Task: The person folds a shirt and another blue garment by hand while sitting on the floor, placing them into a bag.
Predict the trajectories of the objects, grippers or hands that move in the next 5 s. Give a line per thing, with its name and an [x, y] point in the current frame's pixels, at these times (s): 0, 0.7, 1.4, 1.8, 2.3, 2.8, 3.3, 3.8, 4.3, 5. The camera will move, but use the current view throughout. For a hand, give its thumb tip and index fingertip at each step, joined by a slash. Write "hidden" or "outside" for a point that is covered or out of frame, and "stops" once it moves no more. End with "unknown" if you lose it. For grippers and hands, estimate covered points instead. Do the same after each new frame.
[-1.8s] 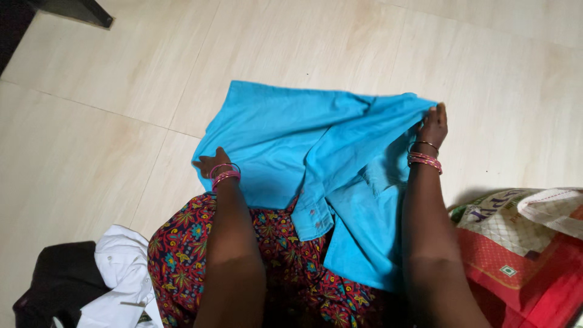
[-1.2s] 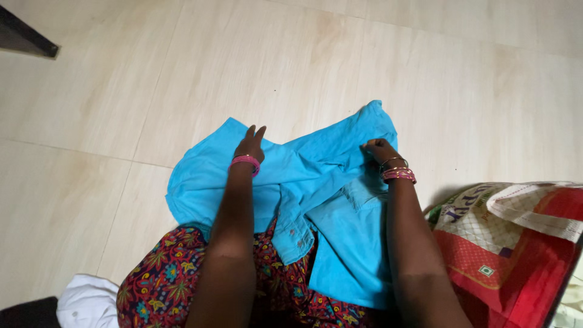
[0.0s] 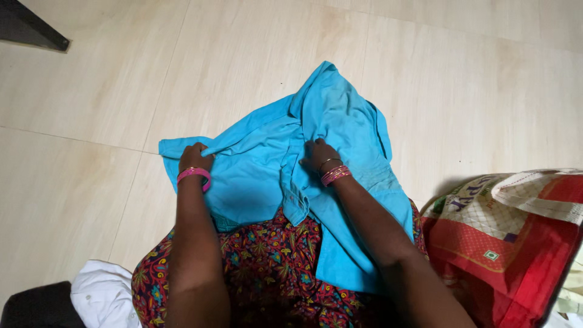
turquoise long-sleeved shirt: [291, 155] [308, 170] [307, 166] [303, 161] [286, 158] [302, 157] [324, 147] [312, 150] [320, 146] [300, 147]
left hand: [214, 154]/[206, 151] [214, 175]/[204, 166] [220, 156]/[221, 133] [203, 149]/[197, 148] [163, 144]/[144, 141] [177, 143]/[172, 145] [221, 149]/[209, 143] [199, 148]/[180, 150] [220, 131]/[217, 125] [228, 137]/[184, 110]
right hand: [301, 160]/[306, 141] [488, 143]/[483, 134] [373, 109]/[376, 102] [391, 97]/[389, 109] [378, 99]/[385, 91] [397, 120]/[404, 124] [409, 126]/[409, 135] [388, 106]/[396, 90] [249, 146]/[247, 131] [248, 83]/[256, 85]

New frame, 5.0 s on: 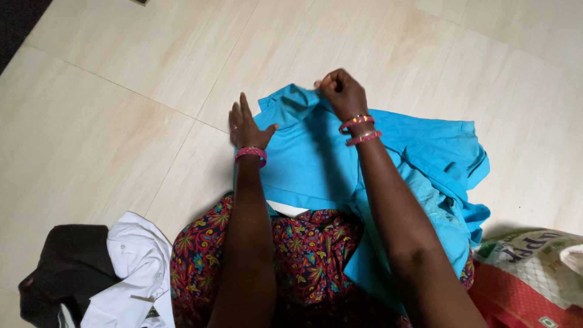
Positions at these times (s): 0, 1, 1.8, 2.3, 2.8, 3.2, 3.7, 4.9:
turquoise long-sleeved shirt: [355, 159] [369, 150] [354, 161] [353, 161] [351, 163] [352, 166] [352, 164] [359, 169]
left hand: [279, 131]/[243, 95] [241, 116]/[232, 111] [274, 98]/[271, 98] [280, 126]/[267, 108] [305, 131]/[292, 108] [303, 128]/[288, 106] [335, 146]/[325, 122] [401, 194]/[397, 170]
right hand: [320, 83]/[326, 85] [302, 77]/[300, 71] [397, 152]/[403, 145] [396, 149]/[398, 144] [393, 146]/[407, 130] [426, 141]/[451, 129] [415, 145]/[434, 128] [398, 140]/[396, 129]

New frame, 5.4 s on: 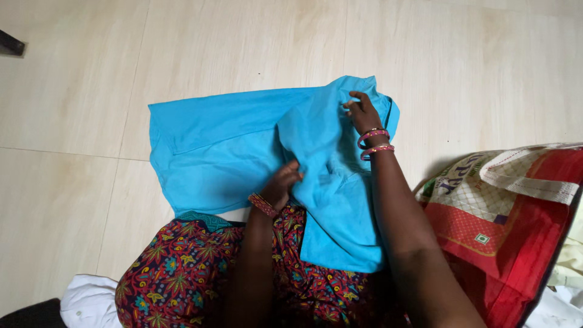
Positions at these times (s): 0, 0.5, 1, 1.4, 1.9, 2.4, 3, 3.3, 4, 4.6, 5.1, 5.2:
left hand: [299, 176]/[307, 171] [318, 206]/[322, 183] [213, 158]/[232, 146] [226, 163]/[214, 151] [168, 171]/[159, 172] [152, 119]/[148, 108] [154, 131]/[156, 119] [164, 133]/[151, 117] [279, 144]/[269, 153] [289, 170]/[293, 161] [271, 184]/[272, 173] [243, 177]/[245, 174]
right hand: [349, 104]/[352, 97] [367, 118]/[376, 107] [367, 102]/[372, 87] [336, 109]/[338, 91] [346, 111]/[344, 115] [343, 111]/[345, 107] [348, 118]/[353, 108] [345, 118]/[353, 107] [352, 119]/[356, 111] [358, 153]/[354, 148] [520, 53]/[527, 46] [517, 45]/[517, 31]

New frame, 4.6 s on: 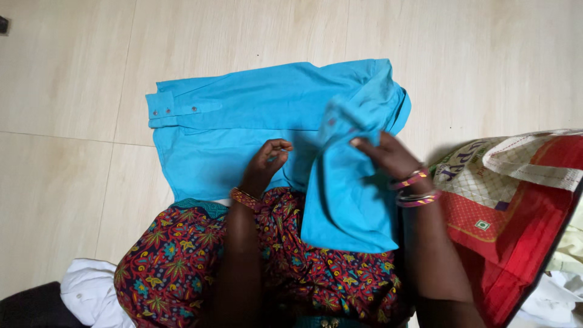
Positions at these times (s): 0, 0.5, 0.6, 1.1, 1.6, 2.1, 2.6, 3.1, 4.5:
turquoise long-sleeved shirt: [282, 130] [281, 137] [280, 134] [279, 132] [275, 128] [274, 127] [275, 114] [276, 118] [278, 126]
left hand: [287, 161]/[290, 152] [269, 175]/[270, 164] [240, 167]/[243, 164] [195, 191]/[190, 181] [220, 129]/[224, 119] [129, 116]/[134, 103] [178, 104]/[167, 90] [193, 109]/[183, 92] [209, 175]/[214, 157]
right hand: [356, 144]/[352, 140] [525, 42]/[533, 35] [523, 33]/[524, 19] [543, 32]/[536, 8] [300, 125]/[297, 117] [365, 160]/[367, 146] [355, 108]/[363, 92] [408, 132]/[401, 126] [464, 87]/[447, 67]

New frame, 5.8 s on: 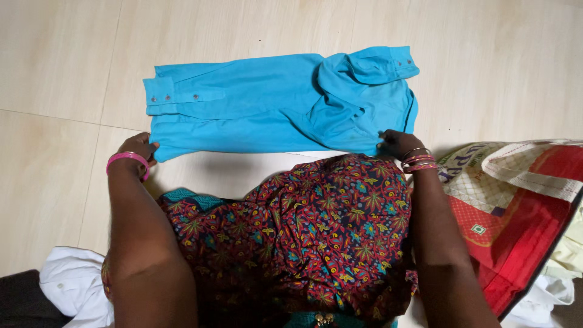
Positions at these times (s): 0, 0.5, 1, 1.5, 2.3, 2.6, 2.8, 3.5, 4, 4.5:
left hand: [157, 144]/[157, 142] [159, 156]/[150, 152] [157, 144]/[146, 143] [263, 99]/[271, 98] [299, 96]/[299, 89] [304, 101]/[300, 77] [246, 116]/[273, 111] [169, 110]/[182, 84] [138, 117]/[142, 99] [135, 141]/[134, 145]
right hand: [379, 144]/[386, 135] [387, 146]/[391, 139] [375, 106]/[384, 105] [341, 99]/[335, 87] [370, 125]/[373, 111] [366, 108]/[375, 103] [366, 105]/[372, 95] [373, 107]/[366, 105] [369, 120]/[367, 111] [369, 124]/[372, 120]

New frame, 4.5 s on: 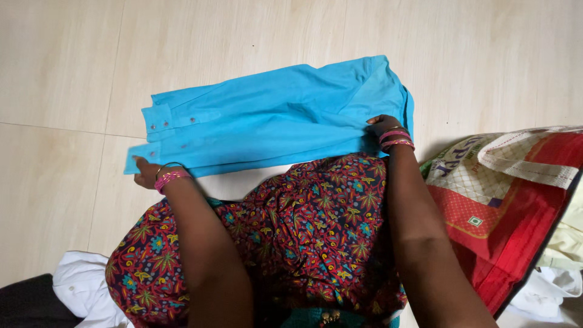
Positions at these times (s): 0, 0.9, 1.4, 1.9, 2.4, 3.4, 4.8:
left hand: [140, 155]/[139, 159] [160, 174]/[154, 177] [150, 140]/[146, 134] [178, 147]/[170, 142] [208, 137]/[200, 128] [180, 163]/[161, 147] [182, 132]/[180, 132]
right hand: [368, 128]/[370, 124] [356, 101]/[365, 100] [364, 103]/[369, 104] [362, 94]/[366, 90] [283, 118]/[287, 118] [329, 102]/[327, 110] [346, 111]/[355, 99]

